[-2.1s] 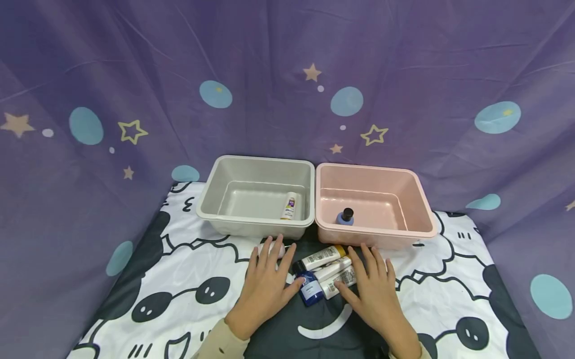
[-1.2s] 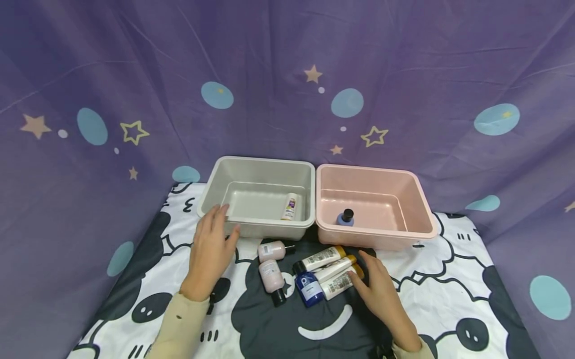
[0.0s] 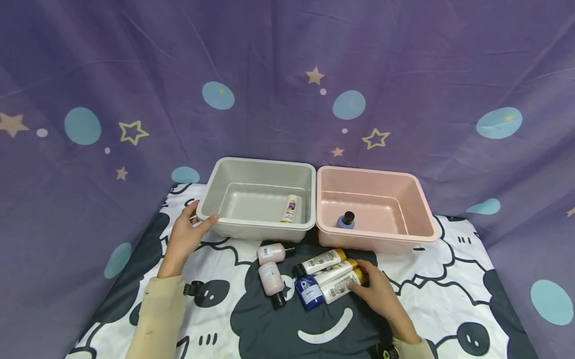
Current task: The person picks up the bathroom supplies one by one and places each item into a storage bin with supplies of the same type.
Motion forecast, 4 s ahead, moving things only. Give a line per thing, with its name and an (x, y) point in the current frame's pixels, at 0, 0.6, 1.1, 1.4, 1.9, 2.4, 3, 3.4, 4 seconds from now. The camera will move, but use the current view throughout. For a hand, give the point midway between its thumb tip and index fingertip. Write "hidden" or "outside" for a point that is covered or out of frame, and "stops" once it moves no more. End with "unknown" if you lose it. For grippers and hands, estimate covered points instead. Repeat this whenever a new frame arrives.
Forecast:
white tube with yellow cap and teal label: (342, 286) (345, 291) (345, 292) (347, 290) (347, 278) (345, 258) (341, 221) (328, 201) (297, 174)
right hand: (346, 271) (351, 278) (354, 281) (357, 277) (359, 269) (360, 250) (355, 212) (340, 193) (311, 167)

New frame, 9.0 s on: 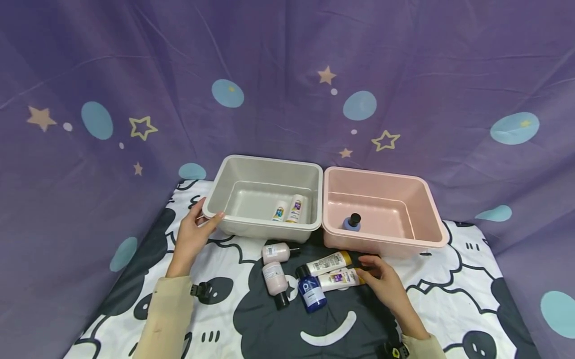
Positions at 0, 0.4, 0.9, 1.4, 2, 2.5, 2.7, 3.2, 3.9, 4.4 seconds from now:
white tube with yellow cap and purple label: (341, 279) (341, 279) (342, 281) (343, 285) (344, 284) (347, 281) (346, 279) (345, 264) (324, 208) (302, 171)
right hand: (351, 265) (348, 270) (349, 273) (348, 279) (351, 278) (356, 274) (356, 272) (358, 258) (339, 200) (316, 163)

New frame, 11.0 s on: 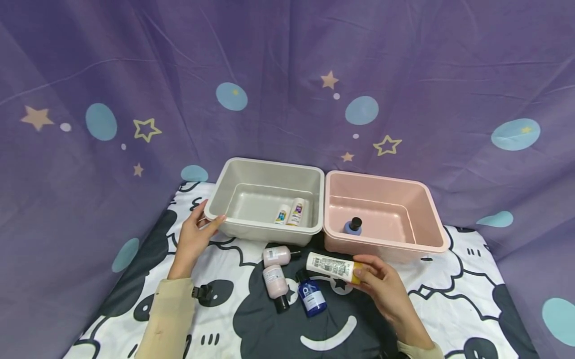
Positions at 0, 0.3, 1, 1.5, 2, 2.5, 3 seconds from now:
white tube with yellow cap and printed text: (334, 267) (335, 260) (332, 221) (314, 193) (290, 171) (278, 166) (276, 174)
right hand: (347, 265) (349, 258) (346, 218) (328, 188) (303, 164) (288, 157) (282, 163)

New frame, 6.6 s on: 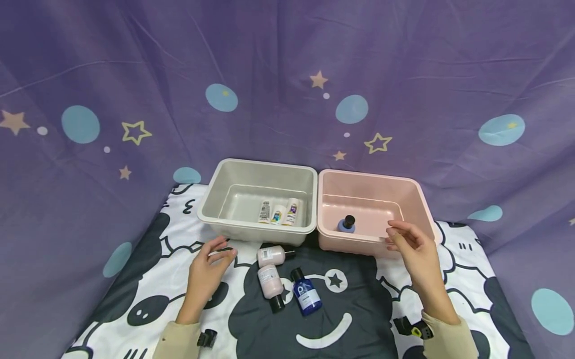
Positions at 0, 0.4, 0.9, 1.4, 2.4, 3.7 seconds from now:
pale pink bottle with black cap: (271, 285) (271, 285) (272, 284) (271, 285) (270, 285) (281, 273)
left hand: (224, 243) (241, 254) (256, 266) (260, 271) (261, 273) (271, 258)
right hand: (383, 226) (409, 234) (431, 237) stops

